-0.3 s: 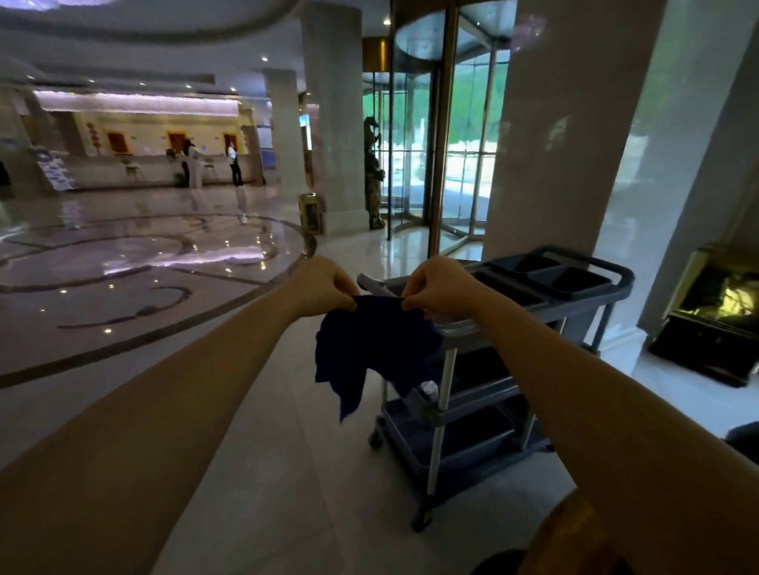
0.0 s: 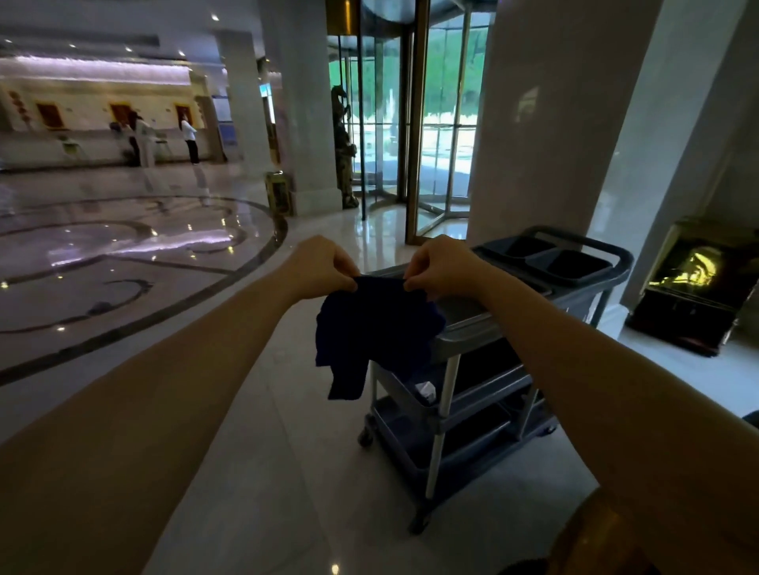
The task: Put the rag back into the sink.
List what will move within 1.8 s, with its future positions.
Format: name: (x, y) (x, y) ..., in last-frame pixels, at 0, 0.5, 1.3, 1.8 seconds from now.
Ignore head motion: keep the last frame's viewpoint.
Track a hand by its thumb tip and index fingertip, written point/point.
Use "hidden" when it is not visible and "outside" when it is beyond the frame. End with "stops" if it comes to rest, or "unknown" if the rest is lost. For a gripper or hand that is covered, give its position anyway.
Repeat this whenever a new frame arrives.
dark blue rag: (377, 322) (417, 240) (442, 282) (445, 307)
left hand: (355, 287)/(359, 278) (408, 216)/(410, 211) (441, 268)/(445, 268) (445, 295)/(448, 294)
right hand: (407, 284)/(408, 285) (441, 219)/(441, 219) (461, 278)/(461, 278) (464, 308)/(462, 304)

